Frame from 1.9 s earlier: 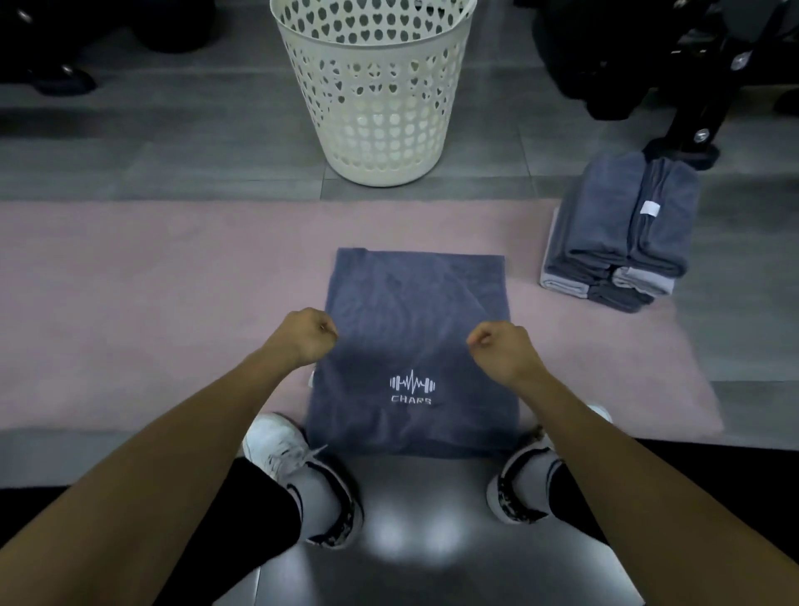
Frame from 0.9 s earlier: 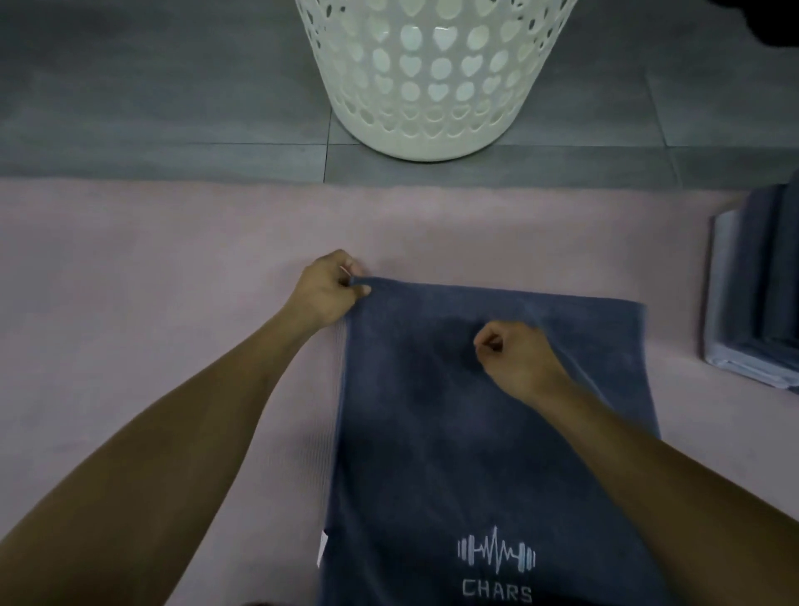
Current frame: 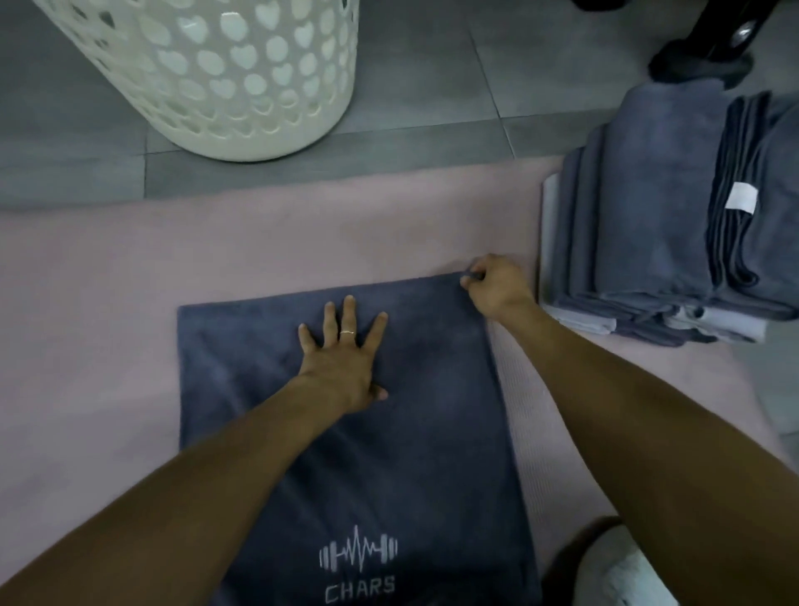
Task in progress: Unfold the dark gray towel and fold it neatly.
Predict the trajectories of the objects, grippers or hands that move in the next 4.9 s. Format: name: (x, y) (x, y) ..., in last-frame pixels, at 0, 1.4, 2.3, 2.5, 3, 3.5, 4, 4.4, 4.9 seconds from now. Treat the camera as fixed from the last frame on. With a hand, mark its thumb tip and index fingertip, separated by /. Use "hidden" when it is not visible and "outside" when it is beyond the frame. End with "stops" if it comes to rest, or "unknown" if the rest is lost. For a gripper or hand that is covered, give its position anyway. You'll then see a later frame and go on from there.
dark gray towel with CHARS logo: (356, 444) (352, 475) (365, 519) (365, 519) (369, 510) (329, 487) (337, 550) hidden hidden
left hand: (388, 387)/(380, 308) outside outside outside outside outside outside unknown
right hand: (466, 276)/(469, 275) outside outside outside outside outside outside unknown

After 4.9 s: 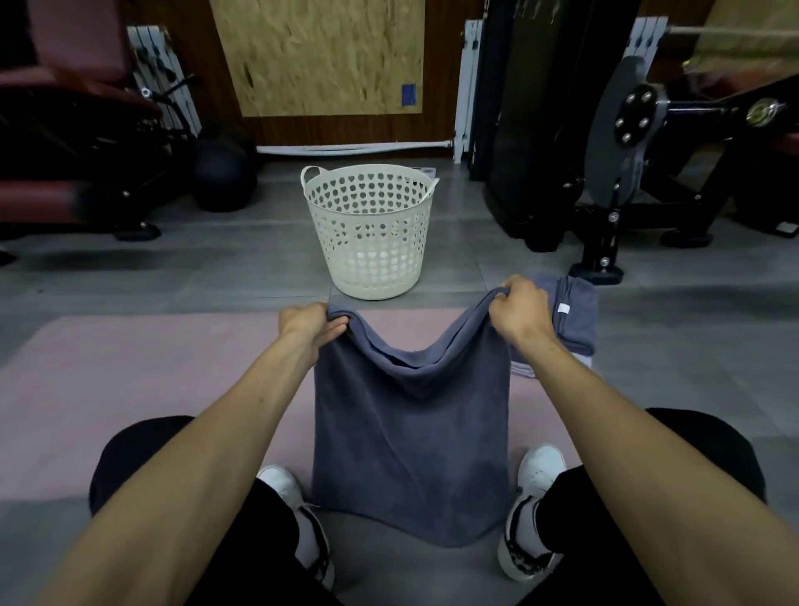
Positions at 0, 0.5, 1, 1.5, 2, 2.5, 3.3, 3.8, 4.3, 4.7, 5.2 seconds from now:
dark gray towel with CHARS logo: (412, 425) (397, 272) (396, 390) (397, 412) (404, 409) (406, 410) (418, 415) (415, 404) (403, 398) (413, 355) (417, 336)
left hand: (326, 307)/(331, 308) (306, 222)/(297, 223) (306, 395)/(305, 394) (330, 398)/(330, 400) (375, 381)/(377, 380) (452, 383)/(448, 385) (462, 382)/(464, 376) (440, 362)/(442, 359) (396, 351)/(399, 349) (362, 304)/(362, 305) (360, 284)/(377, 274)
right hand: (505, 295)/(499, 297) (481, 226)/(471, 212) (487, 402)/(482, 401) (468, 398)/(469, 403) (460, 376)/(460, 379) (468, 382)/(467, 381) (479, 395)/(476, 392) (472, 401)/(470, 411) (462, 426)/(455, 429) (474, 330)/(471, 330) (482, 278)/(473, 277)

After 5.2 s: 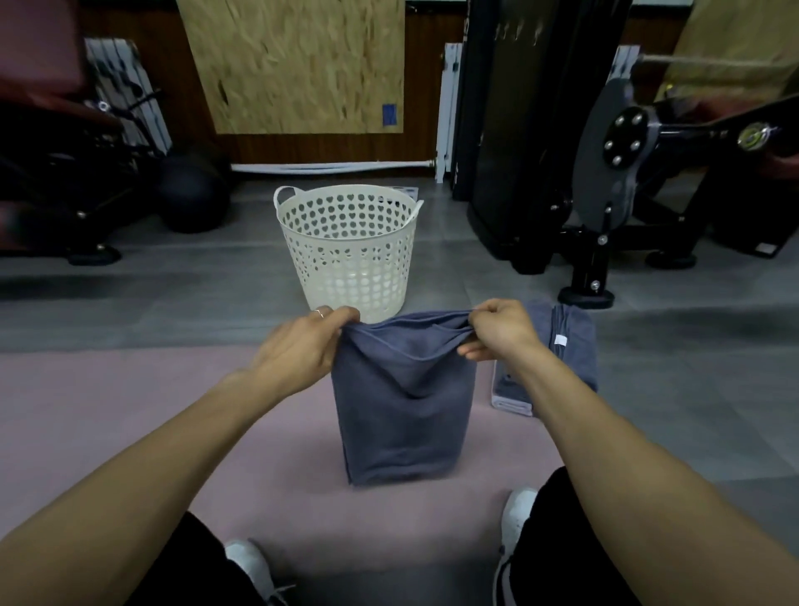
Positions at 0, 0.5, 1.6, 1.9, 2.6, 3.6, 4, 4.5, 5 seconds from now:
dark gray towel with CHARS logo: (404, 394) (411, 392) (410, 418) (398, 431) (397, 417) (401, 507) (399, 504) (404, 500) (399, 505)
left hand: (334, 331)/(355, 319) (335, 339)/(338, 338) (314, 348)/(313, 352) (324, 338)/(335, 342) (328, 444)/(340, 440) (345, 479)/(346, 478) (349, 466)/(349, 464) (377, 479)/(375, 458) (398, 519)/(392, 485)
right hand: (480, 321)/(469, 320) (490, 322)/(480, 325) (463, 329)/(469, 342) (453, 333)/(455, 340) (459, 436)/(459, 439) (447, 465)/(453, 475) (440, 457)/(445, 464) (433, 465)/(434, 449) (410, 519)/(411, 487)

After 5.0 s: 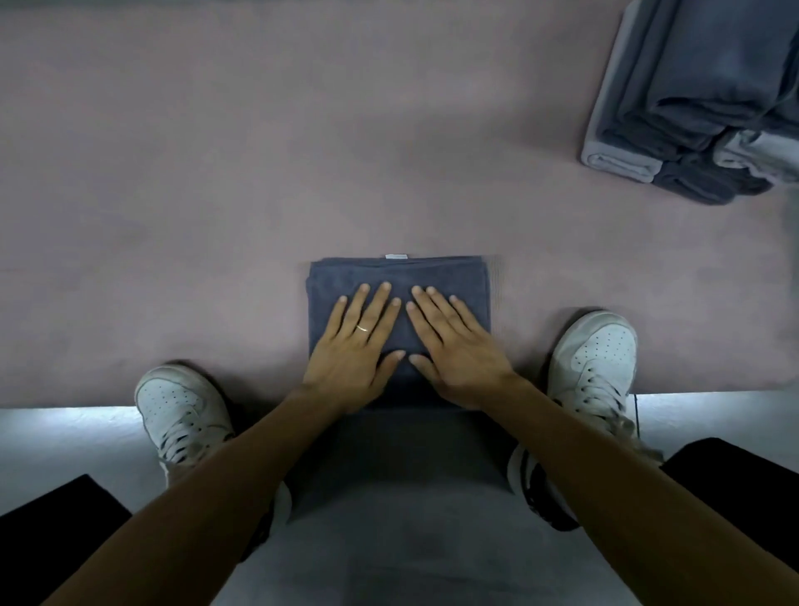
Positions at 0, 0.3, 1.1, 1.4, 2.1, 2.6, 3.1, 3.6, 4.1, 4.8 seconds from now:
dark gray towel with CHARS logo: (399, 331) (399, 331) (399, 331) (398, 331) (396, 357) (415, 356) (408, 356) (410, 376) (444, 389) outside
left hand: (398, 349)/(390, 299) (373, 344)/(351, 296) (350, 406)/(368, 351) (354, 400)/(371, 349) (319, 346)/(308, 333) (387, 358)/(379, 310) (377, 355)/(381, 302) (378, 388)/(375, 335) (395, 424)/(391, 354) outside
right hand: (415, 350)/(420, 301) (415, 365)/(427, 318) (445, 435)/(436, 367) (467, 430)/(446, 366) (470, 339)/(482, 324) (456, 357)/(452, 304) (431, 350)/(442, 311) (443, 373)/(449, 339) (499, 405)/(485, 352) outside

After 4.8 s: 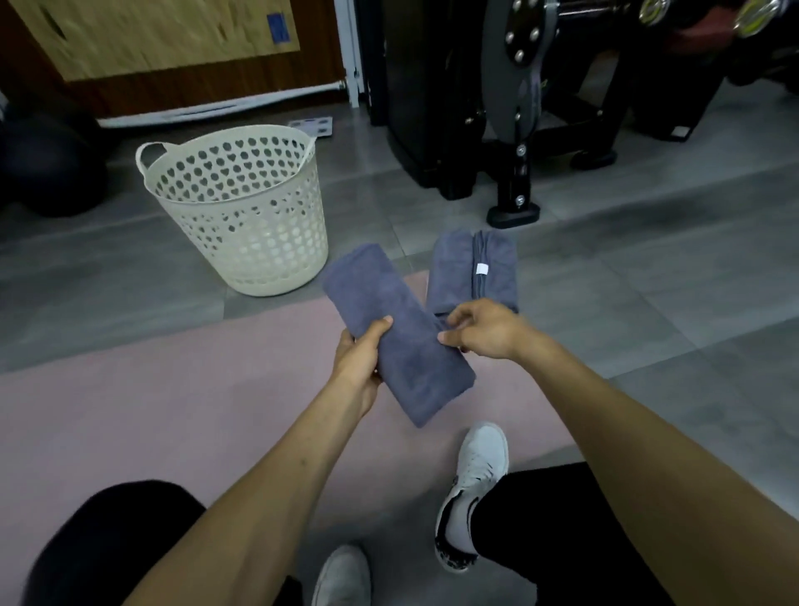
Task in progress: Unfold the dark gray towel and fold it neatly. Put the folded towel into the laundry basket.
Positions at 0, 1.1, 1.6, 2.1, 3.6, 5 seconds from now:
dark gray towel with CHARS logo: (399, 335) (458, 268) stops
white plastic laundry basket: (243, 207) (243, 207) (243, 207) (243, 207) (244, 206) (301, 241)
left hand: (395, 320)/(387, 317) (476, 267)/(468, 238) (476, 280)/(471, 249) (452, 261)/(451, 246) (275, 198)/(274, 197) (445, 257)/(438, 248)
right hand: (434, 337)/(444, 334) (492, 285)/(489, 280) (483, 300)/(489, 280) (487, 280)/(480, 280) (333, 183)/(327, 184) (492, 245)/(490, 243)

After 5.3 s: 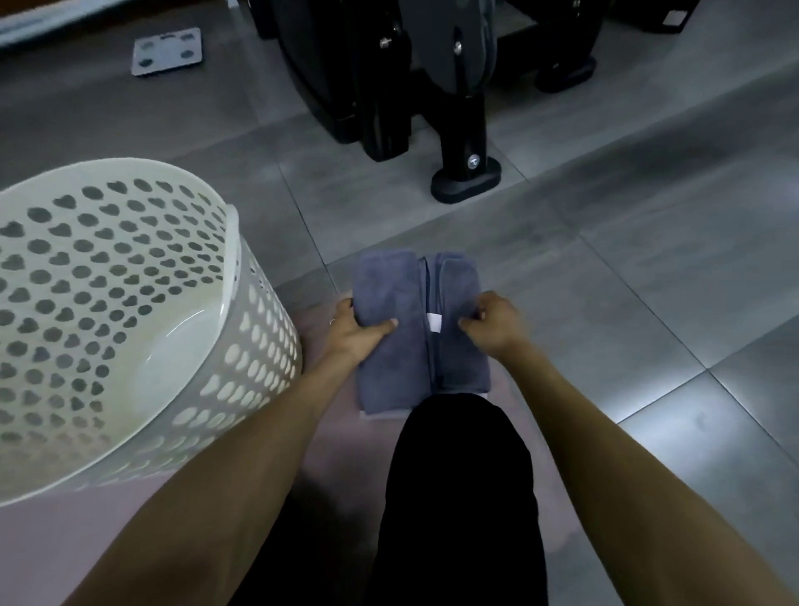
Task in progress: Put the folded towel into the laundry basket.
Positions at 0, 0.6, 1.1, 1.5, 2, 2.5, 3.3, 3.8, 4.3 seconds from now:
dark gray towel with CHARS logo: (392, 330) (373, 306) (70, 231) outside (109, 350) (180, 362) (181, 370) (156, 371) (156, 371)
folded dark gray towel with white tag: (459, 322) (449, 302) (228, 211) (54, 277) (191, 321) (211, 321) (217, 337) (185, 352) (185, 352)
left hand: (397, 322)/(369, 307) (377, 288)/(349, 271) (34, 197)/outside outside unknown
right hand: (463, 323)/(473, 319) (448, 305)/(459, 293) (243, 229)/(260, 83) (50, 260)/(41, 162) (180, 303)/(186, 266) (209, 314)/(220, 281) (211, 354)/(211, 330) (129, 291)/(122, 284) (347, 320)/(336, 317)

